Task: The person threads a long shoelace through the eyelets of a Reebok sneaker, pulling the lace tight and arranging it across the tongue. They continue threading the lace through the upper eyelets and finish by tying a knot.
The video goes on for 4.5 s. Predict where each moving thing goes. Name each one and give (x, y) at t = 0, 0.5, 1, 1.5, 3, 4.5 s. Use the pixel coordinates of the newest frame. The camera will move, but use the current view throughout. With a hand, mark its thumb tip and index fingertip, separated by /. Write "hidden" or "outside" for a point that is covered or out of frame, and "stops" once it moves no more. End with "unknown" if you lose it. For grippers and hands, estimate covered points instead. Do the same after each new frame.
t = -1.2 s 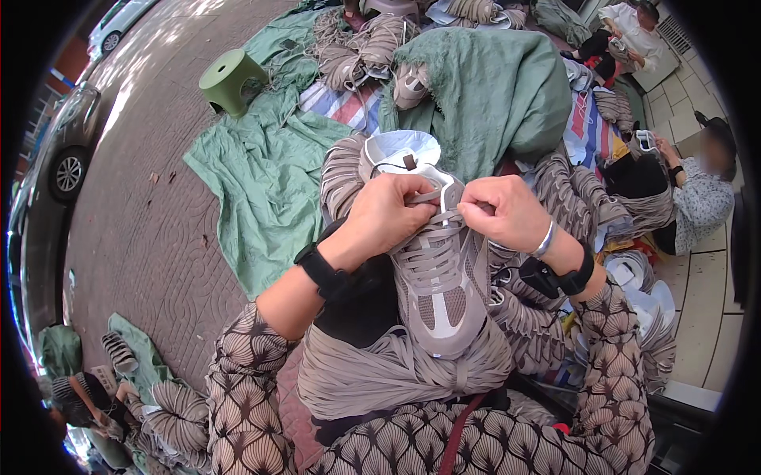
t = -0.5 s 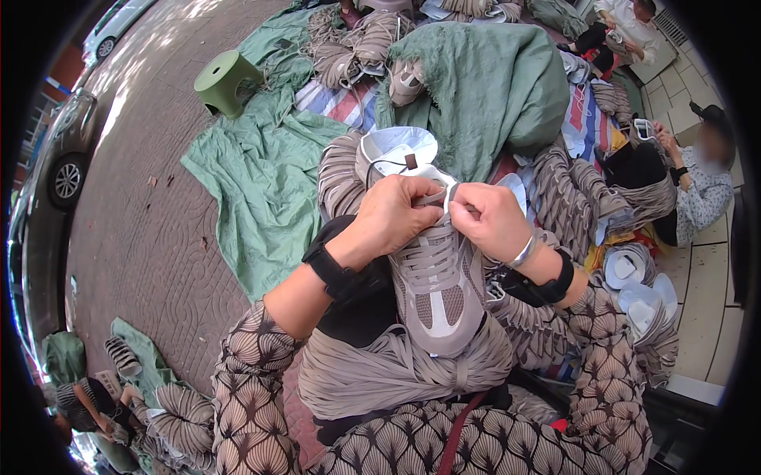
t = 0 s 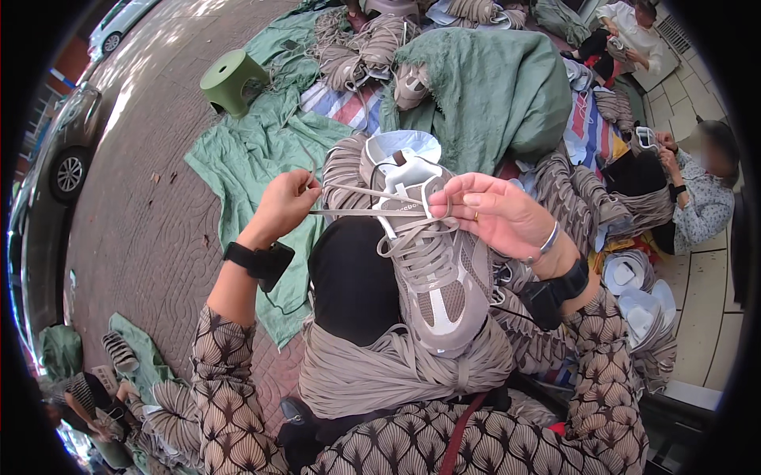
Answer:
grey Reebok sneaker upper: (434, 264) (438, 262) (432, 268) (449, 295) (436, 269) (443, 269)
long grey shoelace: (386, 213) (365, 210) (347, 195) (342, 211) (410, 241) (431, 254)
left hand: (323, 190)/(318, 194) (251, 190)/(266, 186) (228, 211)/(223, 179) (253, 168)/(260, 150) (395, 236)/(398, 228) (401, 279)/(399, 244)
right hand: (468, 188)/(451, 186) (463, 199)/(458, 201) (420, 218)/(411, 200) (409, 249)/(409, 242) (431, 236)/(432, 233) (486, 229)/(480, 189)

